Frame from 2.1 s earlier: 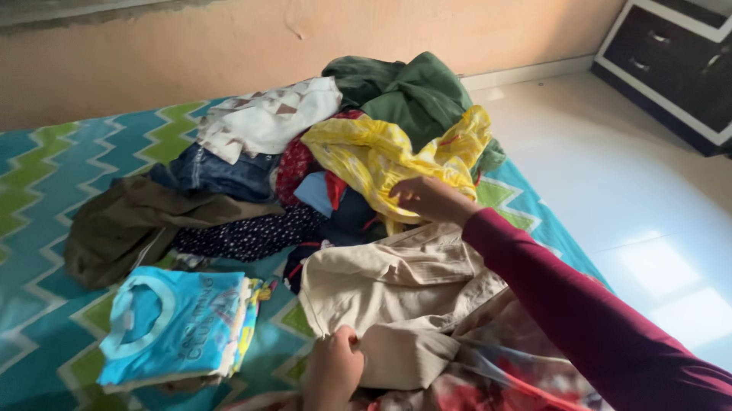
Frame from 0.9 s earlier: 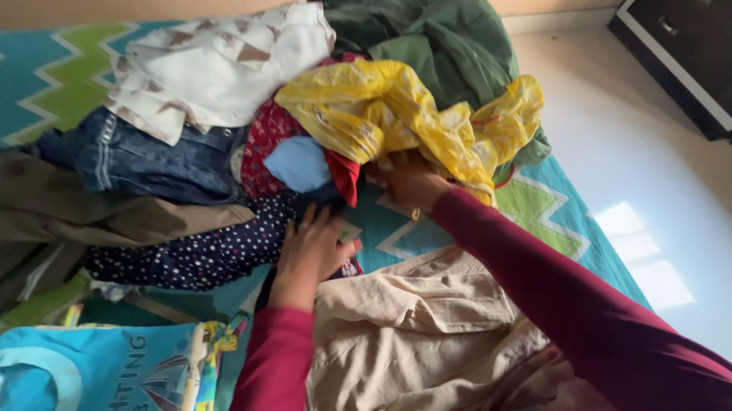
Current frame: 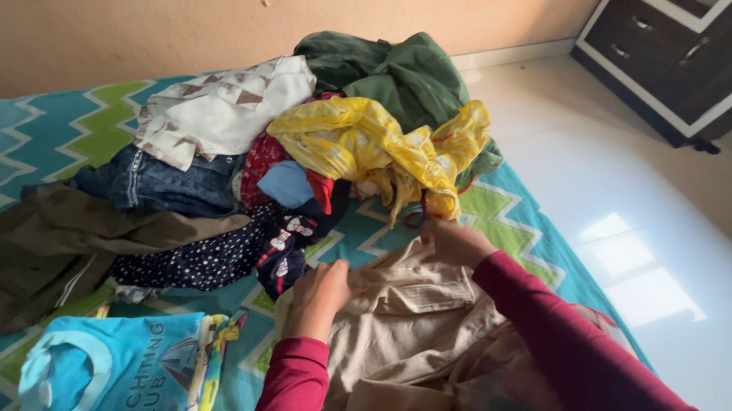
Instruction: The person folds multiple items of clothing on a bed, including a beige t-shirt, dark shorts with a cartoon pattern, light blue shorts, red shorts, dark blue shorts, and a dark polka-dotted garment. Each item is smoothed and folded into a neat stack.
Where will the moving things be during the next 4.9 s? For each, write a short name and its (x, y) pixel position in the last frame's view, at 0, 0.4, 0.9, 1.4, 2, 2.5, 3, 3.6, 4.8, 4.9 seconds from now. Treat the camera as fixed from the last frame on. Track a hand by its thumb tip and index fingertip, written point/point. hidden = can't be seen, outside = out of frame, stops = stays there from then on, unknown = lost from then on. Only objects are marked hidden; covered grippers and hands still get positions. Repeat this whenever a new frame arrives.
beige t-shirt: (400, 325) (387, 304) (381, 310) (378, 308) (386, 316) (379, 327) (374, 320) (380, 310) (373, 324) (371, 323)
left hand: (360, 288)/(341, 273) (317, 226)/(296, 207) (327, 271)/(307, 226) (290, 274)/(268, 253) (301, 312)/(307, 307) (293, 325)/(292, 334) (273, 306)/(269, 298) (314, 324)/(310, 306) (312, 335)/(307, 346) (305, 335)/(301, 342)
right hand: (423, 264)/(423, 245) (415, 196)/(412, 191) (401, 233)/(397, 200) (423, 250)/(412, 227) (442, 248)/(437, 243) (447, 260)/(442, 242) (441, 242)/(437, 238) (366, 244)/(377, 222) (310, 238)/(302, 231) (301, 242)/(291, 230)

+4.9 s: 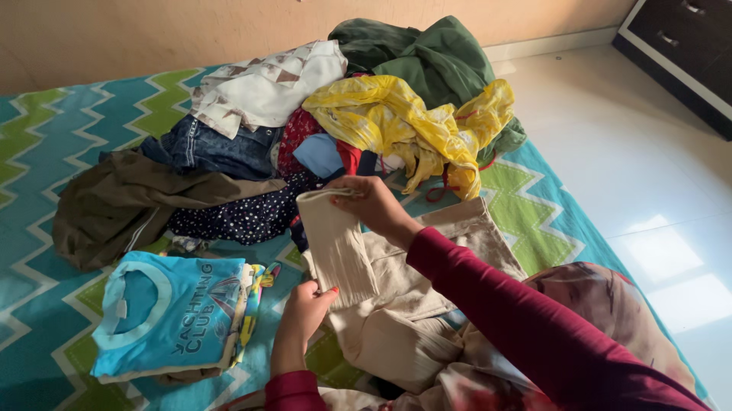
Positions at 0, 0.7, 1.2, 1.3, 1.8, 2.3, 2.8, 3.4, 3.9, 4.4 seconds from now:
beige t-shirt: (395, 285) (401, 297) (405, 266) (408, 277) (404, 270) (398, 267) (403, 257) (397, 258) stops
left hand: (334, 291)/(331, 299) (324, 281)/(310, 280) (353, 274)/(371, 289) (368, 280)/(369, 272) (356, 292)/(363, 280) (356, 284)/(354, 300) (354, 297)/(344, 305) (330, 281)/(327, 286) (330, 281)/(327, 287) (326, 277)/(321, 285)
right hand: (335, 202)/(326, 192) (375, 290)/(355, 270) (392, 298)/(388, 301) (388, 280)/(374, 279) (419, 346)/(398, 331) (416, 248)/(413, 232) (452, 293)/(445, 278) (490, 292)/(476, 272) (489, 236)/(487, 236) (426, 263)/(430, 254)

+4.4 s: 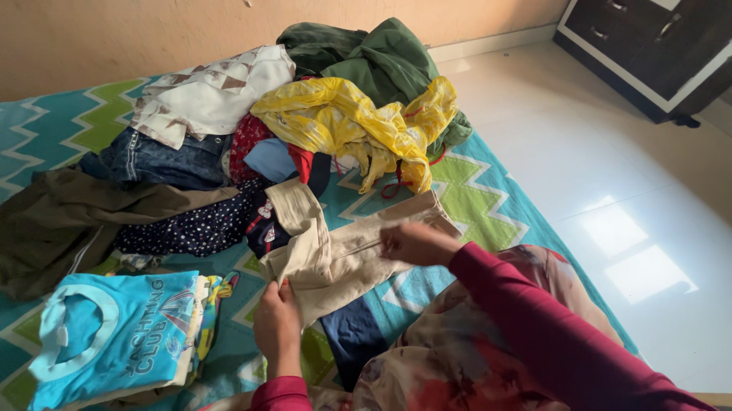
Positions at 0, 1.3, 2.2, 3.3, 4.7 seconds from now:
beige t-shirt: (352, 257) (335, 257) (352, 251) (358, 254) (326, 277)
left hand: (287, 281)/(284, 289) (331, 300)/(338, 299) (288, 272)/(295, 265) (324, 277)/(310, 258) (261, 264)/(293, 262)
right hand: (384, 258)/(389, 248) (283, 194)/(271, 185) (319, 278)/(313, 274) (382, 235)/(397, 215) (307, 253)/(316, 231)

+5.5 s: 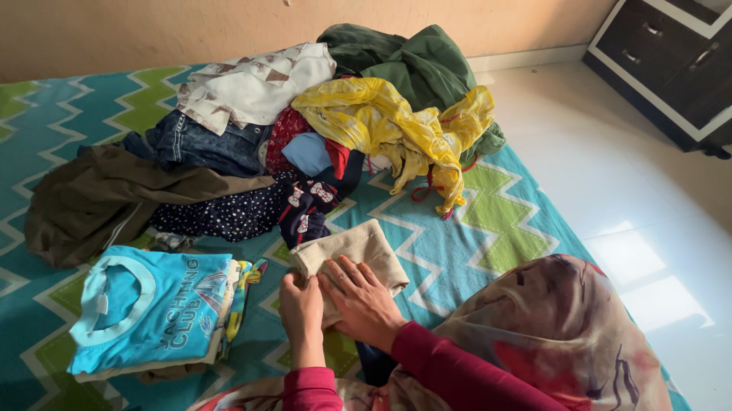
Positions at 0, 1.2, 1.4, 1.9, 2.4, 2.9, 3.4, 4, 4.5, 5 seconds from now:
beige t-shirt: (349, 263) (369, 280) (371, 281) (372, 276) (374, 276) (369, 277) (370, 274) (368, 278) (370, 286) (372, 289)
left hand: (313, 275)/(299, 273) (333, 267)/(331, 265) (315, 262)/(322, 258) (331, 273)/(336, 271) (344, 315)/(342, 313) (338, 318)/(342, 310) (347, 329)/(349, 310) (356, 339)/(348, 314) (353, 336)/(343, 320) (346, 313)/(340, 310)
right hand: (336, 327)/(319, 274) (400, 236)/(409, 236) (400, 234)/(414, 227) (407, 236)/(408, 231) (400, 267)/(419, 256) (406, 286)/(411, 278) (413, 302)/(412, 285) (414, 312)/(412, 289) (420, 319)/(416, 297) (410, 287)/(417, 289)

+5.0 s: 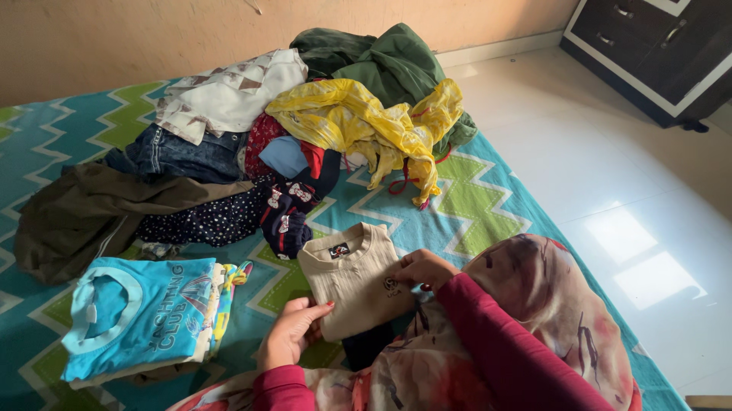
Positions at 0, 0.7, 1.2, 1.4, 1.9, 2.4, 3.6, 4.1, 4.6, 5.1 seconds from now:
beige t-shirt: (356, 281) (359, 282) (358, 284) (360, 281) (356, 284) (356, 281) (364, 278) (354, 278) (317, 266) (167, 286)
left hand: (331, 305)/(326, 303) (331, 288)/(326, 293) (331, 277)/(326, 272) (330, 273)/(324, 269) (318, 264)/(316, 267) (323, 267)/(295, 245) (349, 281)/(313, 253) (341, 280)/(308, 282) (288, 271)/(294, 265) (152, 310)/(131, 294)
right hand: (392, 276)/(399, 277) (388, 259)/(393, 261) (384, 240)/(388, 240) (388, 233)/(388, 235) (384, 233)/(385, 244) (376, 235)/(394, 208) (367, 266)/(402, 236) (368, 262)/(368, 261) (345, 261)/(335, 238) (194, 261)/(169, 239)

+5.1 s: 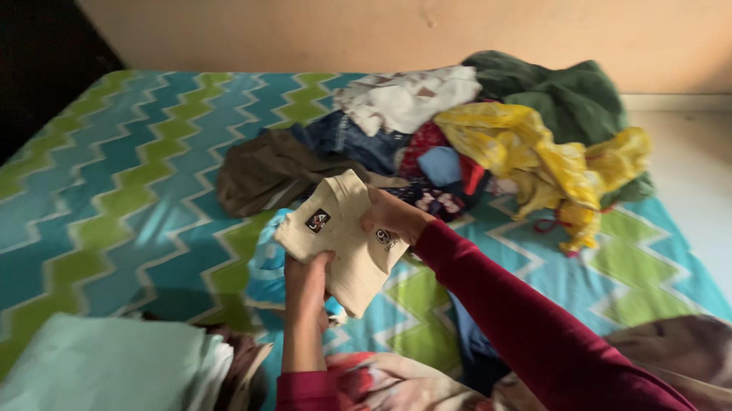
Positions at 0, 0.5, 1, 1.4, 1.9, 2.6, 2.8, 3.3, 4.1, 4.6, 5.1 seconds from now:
beige t-shirt: (345, 240) (312, 264) (298, 265) (309, 270) (306, 264) (311, 255) stops
navy shorts with cartoon pattern: (440, 204) (440, 204) (440, 204) (440, 204) (440, 204) (440, 204) (440, 204) (439, 215) (508, 275) (519, 295) (519, 275)
left hand: (330, 256)/(312, 237) (300, 282)/(253, 284) (316, 258)/(286, 240) (326, 271)/(290, 250) (318, 265)/(288, 246) (469, 270)/(443, 234) (465, 270)/(438, 236) (465, 265)/(433, 229) (466, 235)/(480, 226) (496, 265)/(466, 239) (497, 248)/(485, 229)
right hand: (365, 227)/(347, 202) (318, 236)/(305, 208) (316, 260)/(307, 232) (308, 267)/(298, 240) (318, 270)/(313, 241) (469, 266)/(460, 249) (478, 256)/(468, 244) (440, 228)/(448, 215) (541, 227)/(546, 218) (523, 252)/(538, 237) (555, 235)/(539, 219)

